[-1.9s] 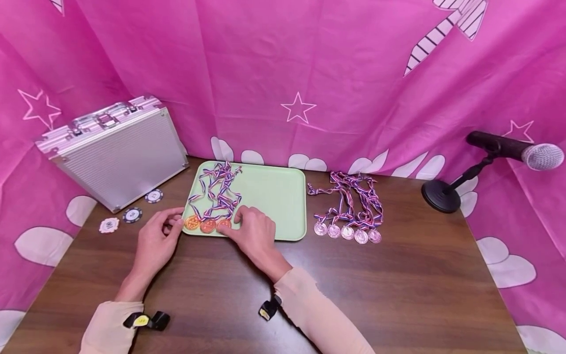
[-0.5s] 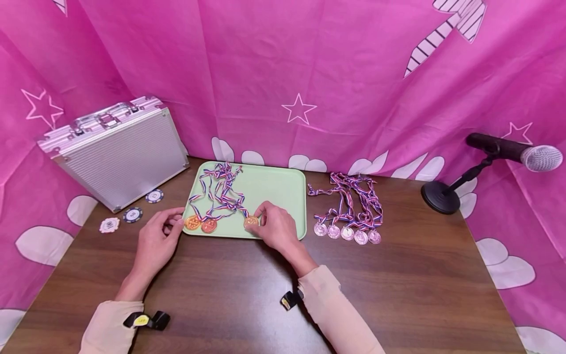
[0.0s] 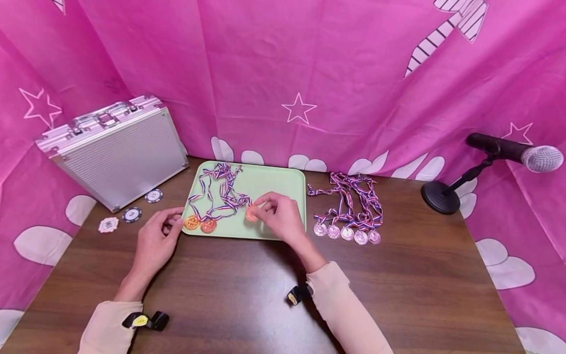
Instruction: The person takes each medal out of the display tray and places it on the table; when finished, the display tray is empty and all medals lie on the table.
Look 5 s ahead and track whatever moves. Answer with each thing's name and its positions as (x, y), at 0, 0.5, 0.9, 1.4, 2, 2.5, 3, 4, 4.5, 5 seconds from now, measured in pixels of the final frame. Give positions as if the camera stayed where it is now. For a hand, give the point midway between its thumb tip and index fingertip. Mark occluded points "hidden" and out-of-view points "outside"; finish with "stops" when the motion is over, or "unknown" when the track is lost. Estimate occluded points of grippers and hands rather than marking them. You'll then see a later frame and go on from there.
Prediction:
gold medal with striped ribbon: (253, 213) (267, 180) (311, 176) (398, 184) (416, 173) (391, 230) (388, 237) stops
right hand: (245, 208) (263, 176) (306, 171) (391, 177) (410, 172) (382, 225) (379, 233) (377, 232) (341, 231) (290, 235)

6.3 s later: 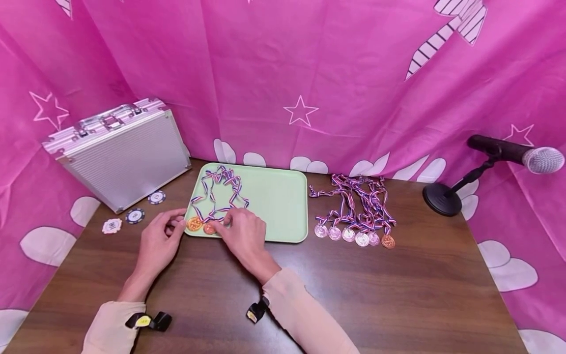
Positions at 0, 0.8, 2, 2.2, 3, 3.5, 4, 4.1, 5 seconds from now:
gold medal with striped ribbon: (210, 227) (243, 229) (253, 227) (259, 223) (312, 202) (426, 146) (404, 208) (402, 217) (402, 244)
right hand: (211, 224) (237, 221) (245, 221) (251, 217) (308, 195) (416, 145) (397, 205) (395, 213) (394, 240)

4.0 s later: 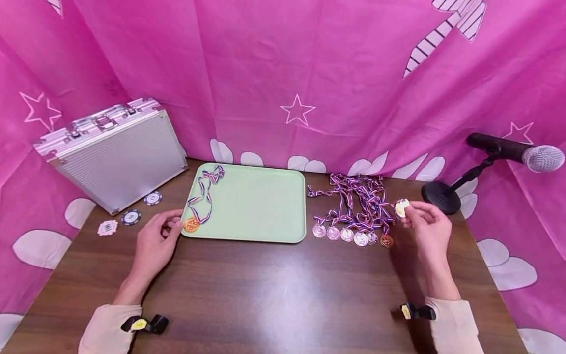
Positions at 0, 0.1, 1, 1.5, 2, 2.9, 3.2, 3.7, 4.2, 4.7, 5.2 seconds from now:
gold medal with striped ribbon: (402, 207) (401, 217) (401, 243) stops
gold medal with striped ribbon: (191, 225) (191, 225) (191, 225) (191, 225) (191, 225) (191, 225) (191, 225) (191, 225) (191, 225) (193, 227) (220, 229)
right hand: (396, 204) (393, 213) (392, 239) (395, 237) (393, 230) (291, 235) (259, 235) (226, 232) (199, 226) (198, 225) (218, 224)

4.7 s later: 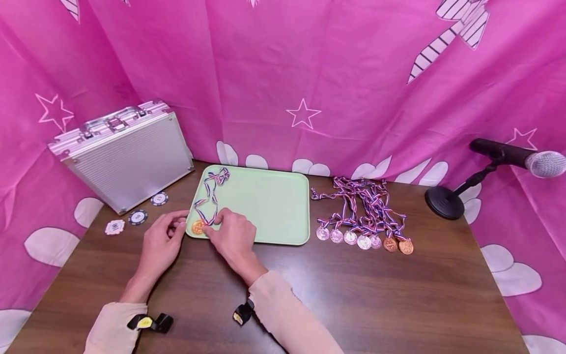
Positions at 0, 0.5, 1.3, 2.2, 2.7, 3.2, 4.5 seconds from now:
gold medal with striped ribbon: (198, 227) (224, 230) (253, 229) (267, 216) (313, 212) (412, 173) hidden
right hand: (203, 225) (222, 225) (246, 228) (261, 209) (309, 205) (407, 166) unknown

